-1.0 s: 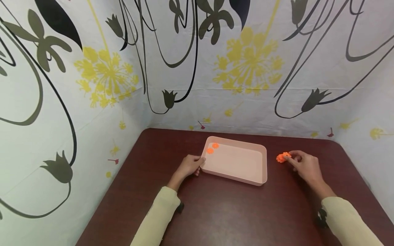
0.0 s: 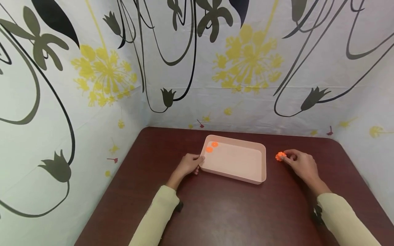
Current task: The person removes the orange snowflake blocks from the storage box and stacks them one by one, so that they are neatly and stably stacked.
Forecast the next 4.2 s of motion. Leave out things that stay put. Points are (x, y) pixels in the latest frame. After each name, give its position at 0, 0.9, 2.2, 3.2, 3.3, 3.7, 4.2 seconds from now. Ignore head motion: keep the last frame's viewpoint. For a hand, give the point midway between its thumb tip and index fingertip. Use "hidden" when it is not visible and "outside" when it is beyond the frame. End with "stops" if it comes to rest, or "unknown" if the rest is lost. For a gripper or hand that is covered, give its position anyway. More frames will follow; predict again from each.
right hand: (287, 155) (268, 142) (221, 149) (215, 150) stops

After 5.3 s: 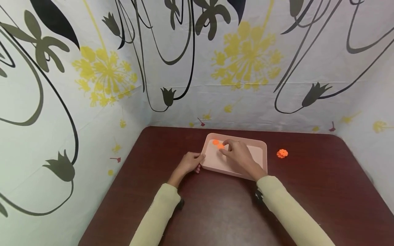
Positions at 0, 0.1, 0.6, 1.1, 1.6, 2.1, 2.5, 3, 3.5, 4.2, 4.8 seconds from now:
orange snowflake block: (220, 146) (225, 146) (244, 147) (265, 148) (285, 151) stops
right hand: (225, 148) (229, 148) (247, 149) (271, 150) (290, 152) (292, 152) (291, 152) (289, 152) (290, 151) (270, 139) (248, 141)

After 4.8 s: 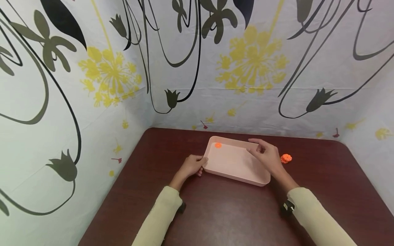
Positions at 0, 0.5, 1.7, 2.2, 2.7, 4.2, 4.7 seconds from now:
right hand: (252, 145) (237, 145) (223, 147) stops

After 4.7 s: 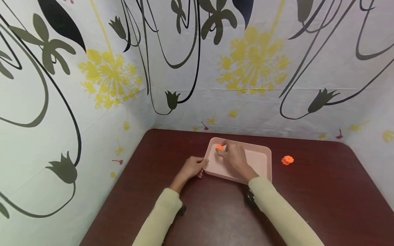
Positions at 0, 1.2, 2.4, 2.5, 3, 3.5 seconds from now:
orange snowflake block: (220, 147) (266, 154) (288, 158) stops
right hand: (223, 148) (271, 156) (294, 159) stops

